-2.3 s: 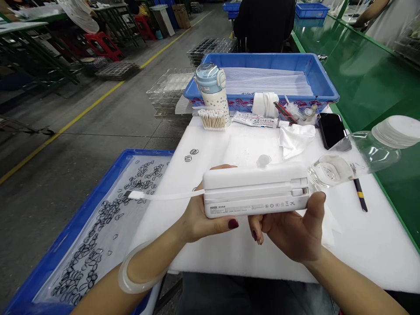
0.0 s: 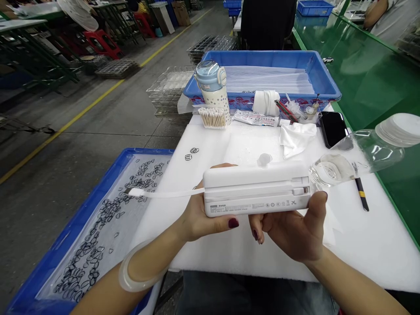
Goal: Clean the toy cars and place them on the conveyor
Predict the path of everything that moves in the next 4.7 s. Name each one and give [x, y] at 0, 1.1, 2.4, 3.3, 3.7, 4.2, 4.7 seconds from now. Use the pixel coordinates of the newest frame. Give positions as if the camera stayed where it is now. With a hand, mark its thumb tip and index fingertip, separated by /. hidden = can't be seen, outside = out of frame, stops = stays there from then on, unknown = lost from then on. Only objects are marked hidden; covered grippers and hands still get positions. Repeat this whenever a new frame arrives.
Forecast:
right hand: [328, 187]/[268, 239] [329, 190]/[269, 241] [328, 195]/[263, 241] [324, 194]/[258, 228] [324, 194]/[251, 217] [328, 197]/[260, 233] [308, 206]/[263, 237]

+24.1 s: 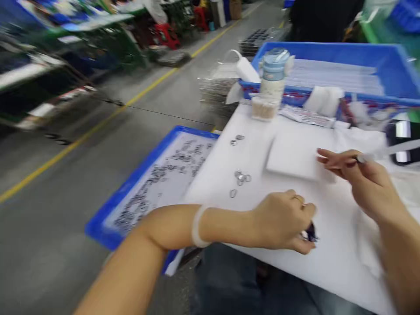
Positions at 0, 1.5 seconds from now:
small black toy car: [309, 232] [315, 218]
left hand: [311, 246]/[301, 216] [328, 237]/[301, 215]

